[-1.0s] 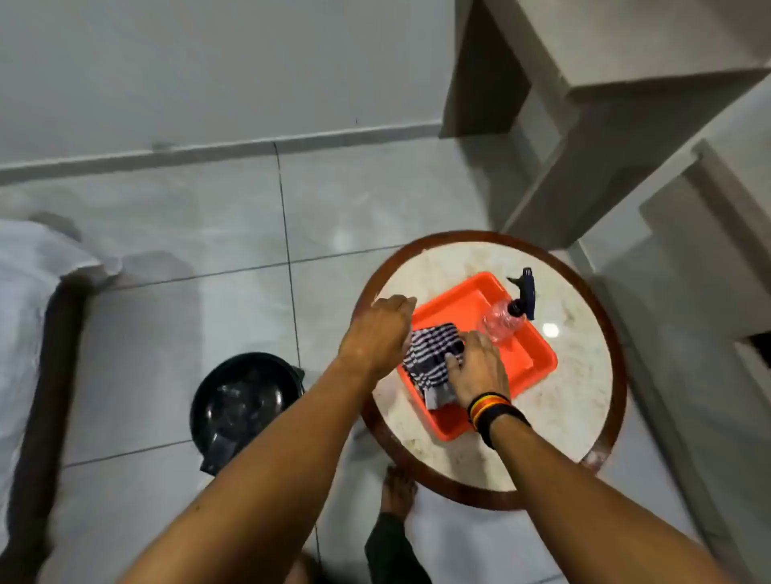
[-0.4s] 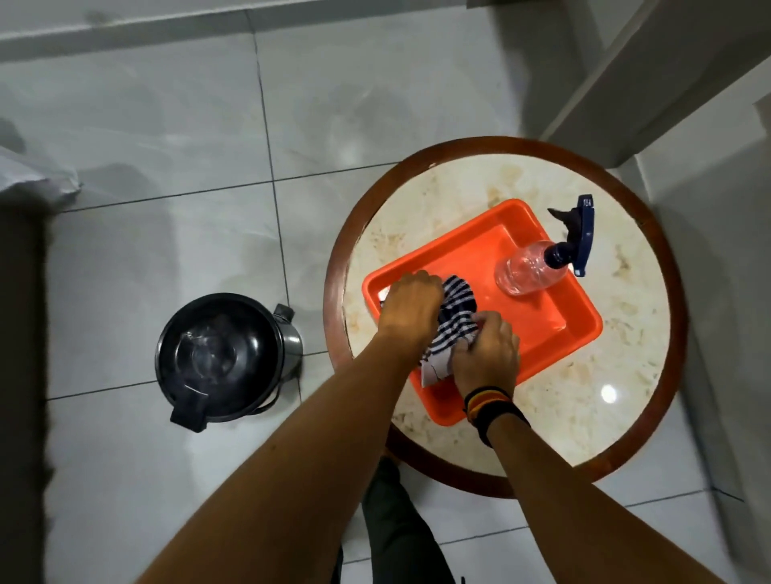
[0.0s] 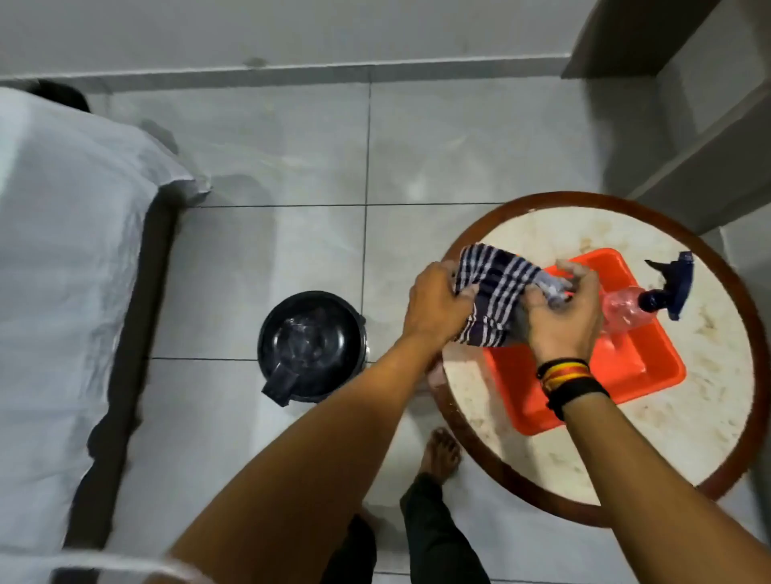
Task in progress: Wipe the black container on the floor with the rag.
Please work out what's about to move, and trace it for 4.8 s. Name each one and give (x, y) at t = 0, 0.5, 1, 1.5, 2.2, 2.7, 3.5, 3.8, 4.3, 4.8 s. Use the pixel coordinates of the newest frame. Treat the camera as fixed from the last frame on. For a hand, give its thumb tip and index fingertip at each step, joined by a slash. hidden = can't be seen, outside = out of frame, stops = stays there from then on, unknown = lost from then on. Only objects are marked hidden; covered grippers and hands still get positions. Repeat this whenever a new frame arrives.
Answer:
navy and white striped rag: (500, 295) (317, 351) (311, 343) (321, 334) (332, 321) (313, 315) (311, 356) (309, 368) (318, 322) (327, 392)
left hand: (473, 287)/(467, 282) (300, 362)/(294, 365) (316, 403)/(264, 362) (291, 401)/(262, 360) (292, 398)/(264, 358) (298, 395)/(264, 356) (292, 406)/(270, 332) (292, 407)/(272, 331) (301, 396)/(268, 328) (304, 398)/(259, 339)
right hand: (535, 294)/(557, 270) (328, 323)/(334, 304) (292, 364)/(292, 335) (307, 344)/(311, 319) (321, 314)/(335, 298) (299, 323)/(298, 300) (301, 375)/(304, 340) (296, 390)/(296, 364) (313, 327)/(318, 305) (335, 407)/(337, 386)

